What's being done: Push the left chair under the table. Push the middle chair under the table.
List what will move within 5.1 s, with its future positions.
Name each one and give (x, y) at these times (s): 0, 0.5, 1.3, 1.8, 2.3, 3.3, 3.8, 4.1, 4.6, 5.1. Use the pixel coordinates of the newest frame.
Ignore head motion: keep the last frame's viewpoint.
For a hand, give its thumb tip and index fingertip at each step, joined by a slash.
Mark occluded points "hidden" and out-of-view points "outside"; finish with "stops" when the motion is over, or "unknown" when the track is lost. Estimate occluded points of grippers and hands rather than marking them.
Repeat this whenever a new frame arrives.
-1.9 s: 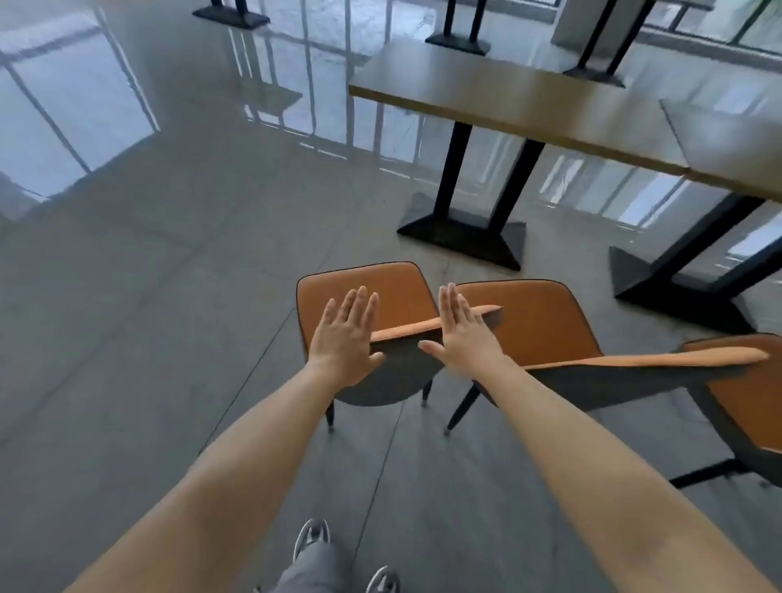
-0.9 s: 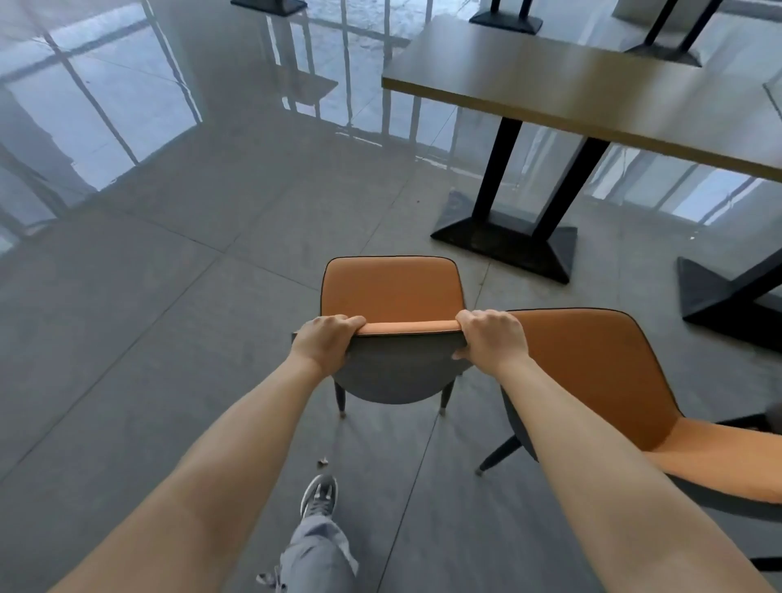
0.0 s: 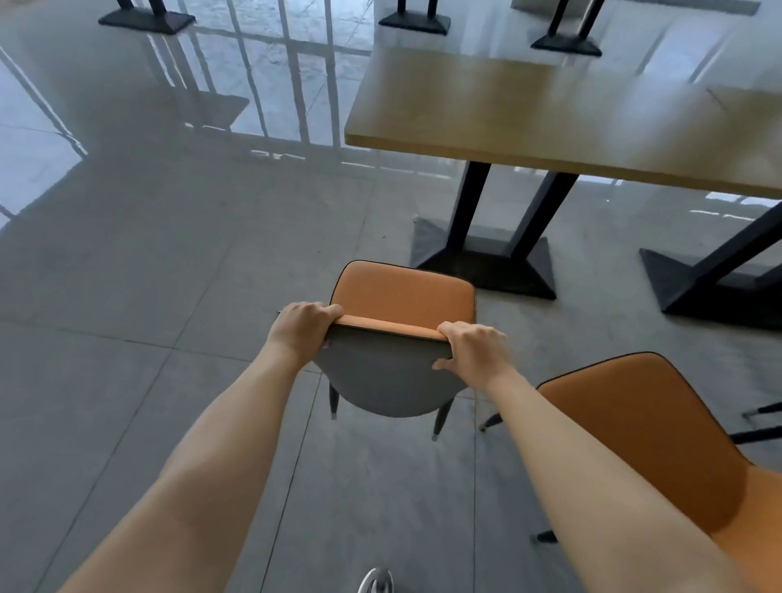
orange and grey chair: (666, 459) (666, 459) (666, 459) (666, 459) (666, 459) (666, 459) (663, 470) (652, 464) (624, 421) (591, 374)
left hand: (319, 332)/(328, 320) (311, 357)/(319, 347) (335, 362)/(344, 352) (466, 401)/(461, 323) outside outside outside outside outside (712, 419)/(731, 405)
right hand: (431, 358)/(441, 334) (422, 397)/(428, 366) (457, 386)/(463, 361) (512, 403)/(537, 336) outside outside outside outside outside outside

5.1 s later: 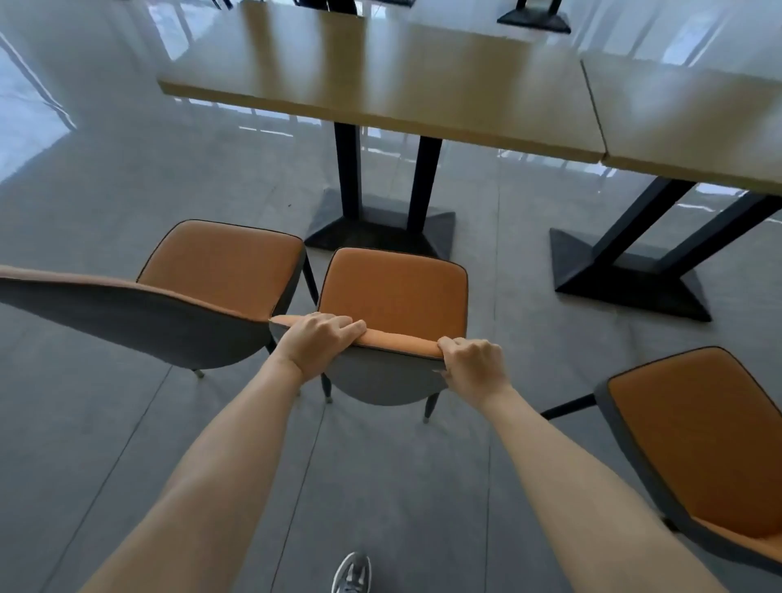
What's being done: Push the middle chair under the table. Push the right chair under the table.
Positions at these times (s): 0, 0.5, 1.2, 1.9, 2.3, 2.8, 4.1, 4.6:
orange and grey chair: (389, 330) (387, 327) (386, 327) (419, 340) stops
orange and grey chair: (709, 452) (709, 452) (709, 452) (709, 452) (709, 452) (709, 452) (709, 452) (661, 436)
left hand: (334, 345)/(352, 332) (332, 334)/(352, 323) (356, 354)/(353, 322) (653, 350)/(652, 270) outside outside outside outside
right hand: (448, 400)/(456, 375) (428, 365)/(441, 348) (425, 363)/(438, 338) (714, 387)/outside outside outside outside outside

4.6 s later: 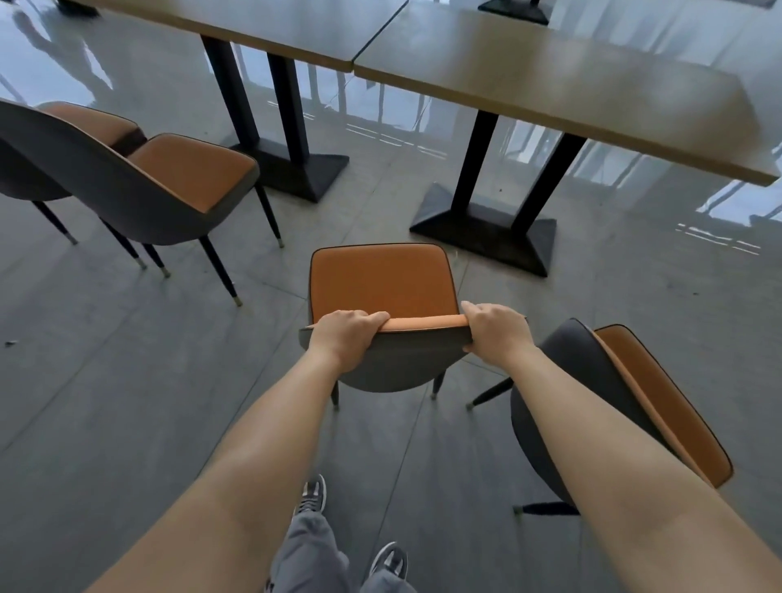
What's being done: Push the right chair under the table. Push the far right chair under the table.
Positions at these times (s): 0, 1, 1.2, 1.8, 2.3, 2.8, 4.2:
orange and grey chair: (385, 320) (370, 262) (367, 250) (366, 247) (369, 250) (376, 252) (376, 252)
left hand: (364, 335)/(384, 315) (295, 220)/(314, 215) (293, 194)/(311, 191) (286, 186)/(304, 182) (293, 197)/(311, 191) (336, 176)/(349, 139) (600, 407)/(687, 380)
right hand: (463, 337)/(465, 305) (384, 259)/(388, 246) (368, 246)/(369, 231) (356, 222)/(364, 211) (374, 234)/(385, 221) (377, 195)/(417, 171) (662, 488)/(772, 487)

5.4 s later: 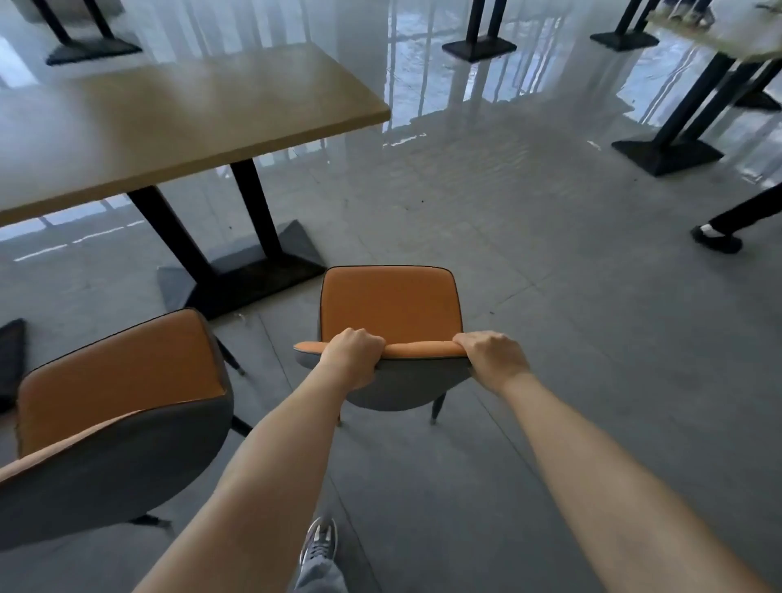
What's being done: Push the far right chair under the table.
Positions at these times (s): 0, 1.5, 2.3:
orange and grey chair: (393, 342) (396, 307) (399, 299)
left hand: (368, 352)/(374, 353) (415, 302)/(416, 298) (438, 295)/(422, 283)
right hand: (472, 352)/(458, 343) (487, 281)/(474, 269) (493, 261)/(482, 256)

